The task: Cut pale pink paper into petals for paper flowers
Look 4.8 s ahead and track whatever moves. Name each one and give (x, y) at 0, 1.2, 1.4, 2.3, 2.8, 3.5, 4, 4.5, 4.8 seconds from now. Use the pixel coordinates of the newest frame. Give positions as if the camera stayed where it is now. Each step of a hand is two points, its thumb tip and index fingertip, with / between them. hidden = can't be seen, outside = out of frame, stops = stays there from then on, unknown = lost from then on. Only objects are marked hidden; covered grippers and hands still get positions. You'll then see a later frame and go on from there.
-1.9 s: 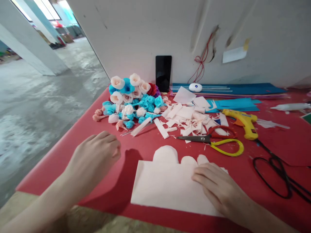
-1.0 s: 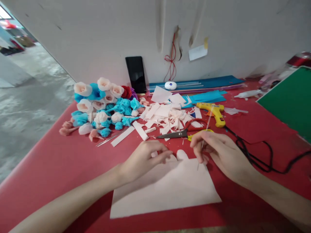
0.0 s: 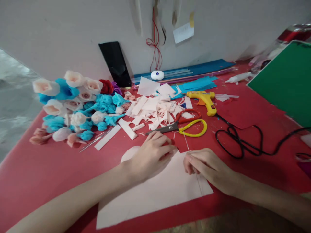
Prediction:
thin wire stem: (192, 164) (191, 162) (191, 162) (191, 161) (192, 166) (186, 168) (182, 167) (180, 168) (177, 164)
small pale pink paper petal: (176, 152) (176, 154) (176, 153) (176, 152) (175, 143) (174, 151) (171, 149) (172, 152) (164, 143)
large pale pink paper sheet: (155, 189) (155, 189) (155, 189) (155, 189) (155, 189) (155, 189) (155, 189) (149, 184) (153, 177)
left hand: (174, 152)/(177, 152) (173, 150)/(178, 151) (172, 151)/(177, 151) (171, 152)/(179, 156) (172, 140)/(172, 137) (171, 148)/(173, 144) (173, 149)/(172, 150) (173, 149)/(172, 156) (168, 139)/(167, 146)
right hand: (187, 156)/(196, 174) (186, 154)/(192, 172) (186, 155)/(192, 172) (186, 155)/(192, 171) (188, 159)/(184, 174) (183, 169)/(176, 186) (177, 165)/(174, 187) (178, 165)/(178, 187) (178, 149)/(171, 162)

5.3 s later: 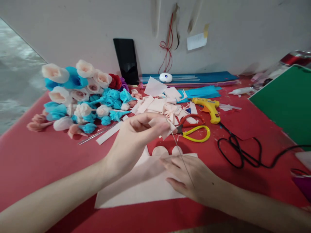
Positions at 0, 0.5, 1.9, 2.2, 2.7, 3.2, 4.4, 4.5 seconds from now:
thin wire stem: (182, 157) (165, 137) (146, 117) (149, 126) (124, 205) (126, 208) (129, 206) (128, 207)
small pale pink paper petal: (164, 128) (141, 104) (126, 86) (122, 86) (122, 191) (123, 191) stops
long pale pink paper strip: (109, 133) (109, 133) (109, 133) (109, 133) (109, 133) (111, 147) (117, 134) (117, 134)
large pale pink paper sheet: (153, 179) (152, 184) (147, 186) stops
left hand: (169, 124)/(167, 131) (144, 97)/(142, 112) (123, 80)/(109, 104) (125, 84)/(115, 100) (125, 186)/(126, 187) (128, 190)/(131, 188) (132, 189)/(132, 190) (132, 189)/(132, 190)
right hand: (169, 178)/(161, 162) (151, 178)/(147, 151) (135, 182)/(136, 160) (134, 182)/(136, 159) (155, 131)/(149, 134) (126, 135)/(119, 138) (162, 95)/(162, 91) (161, 96)/(161, 93)

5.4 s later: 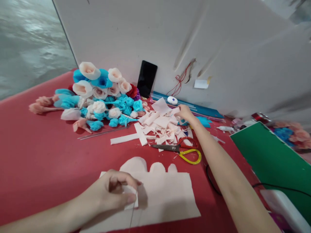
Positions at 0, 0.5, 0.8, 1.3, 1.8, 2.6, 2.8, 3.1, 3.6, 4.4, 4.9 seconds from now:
thin wire stem: (133, 212) (132, 214) (131, 217) (119, 198) (124, 198) (124, 221) (125, 215) (122, 214) (140, 201) (201, 159) (199, 156)
small pale pink paper petal: (131, 197) (131, 192) (130, 194) (116, 165) (121, 162) (130, 198) (129, 195) (127, 198) (139, 183) (190, 155) (189, 153)
folded pale pink paper rectangle: (176, 113) (176, 112) (179, 112) (139, 195) (138, 193) (137, 199) stops
left hand: (137, 199)/(133, 202) (137, 191)/(133, 194) (138, 193)/(134, 194) (121, 166)/(122, 168) (126, 163)/(126, 166) (136, 198)/(139, 198) (136, 196)/(138, 199) (132, 203)/(133, 201) (144, 183)/(143, 185) (196, 154)/(200, 154) (195, 152)/(197, 156)
right hand: (174, 110)/(175, 107) (180, 106)/(182, 102) (181, 106)/(181, 103) (147, 182)/(143, 174) (159, 170)/(155, 172) (172, 148)/(163, 139) (147, 207)/(143, 187) (145, 210)/(141, 189) (159, 205)/(149, 200) (196, 160)/(200, 182) (198, 162)/(197, 180)

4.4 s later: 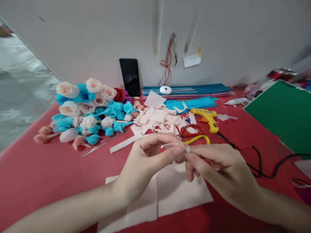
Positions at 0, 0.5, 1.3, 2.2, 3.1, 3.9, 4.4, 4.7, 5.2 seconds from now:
thin wire stem: (190, 152) (187, 149) (189, 150) (192, 157) (188, 160) (188, 158) (187, 157) (185, 156) (188, 156)
small pale pink paper petal: (177, 150) (176, 148) (177, 149) (185, 162) (183, 166) (179, 163) (180, 163) (181, 163) (177, 157)
left hand: (182, 149)/(184, 149) (180, 147)/(181, 151) (179, 148)/(178, 148) (181, 146)/(188, 147) (178, 155)/(181, 159) (180, 150)/(183, 156) (181, 154)/(183, 158) (179, 152)/(182, 156) (175, 145)/(180, 150)
right hand: (187, 154)/(195, 178) (189, 155)/(191, 176) (190, 155)/(191, 173) (196, 160)/(200, 185) (191, 165)/(189, 177) (192, 161)/(187, 172) (191, 162)/(188, 174) (189, 160)/(185, 171) (203, 148)/(192, 168)

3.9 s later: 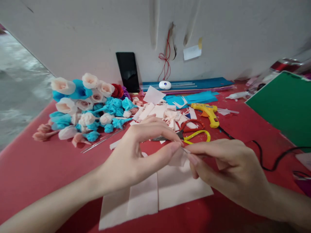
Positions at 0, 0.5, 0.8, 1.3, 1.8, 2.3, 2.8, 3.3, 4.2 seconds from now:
thin wire stem: (187, 152) (186, 151) (185, 150) (188, 150) (197, 160) (205, 168) (194, 156) (194, 154) (192, 152)
small pale pink paper petal: (178, 157) (180, 158) (180, 157) (176, 151) (174, 148) (175, 152) (173, 148) (173, 146) (172, 144)
yellow hot glue gun: (208, 112) (208, 112) (208, 112) (208, 112) (208, 112) (215, 113) (230, 105) (226, 107) (220, 111)
left hand: (179, 144)/(183, 150) (180, 148)/(182, 152) (178, 147)/(181, 150) (174, 140)/(179, 144) (174, 136)/(173, 144) (176, 139)/(172, 149) (172, 136)/(167, 146) (171, 134)/(167, 144) (168, 134)/(168, 143)
right hand: (191, 156)/(186, 166) (190, 156)/(188, 169) (189, 154)/(185, 165) (203, 142)/(191, 162) unknown

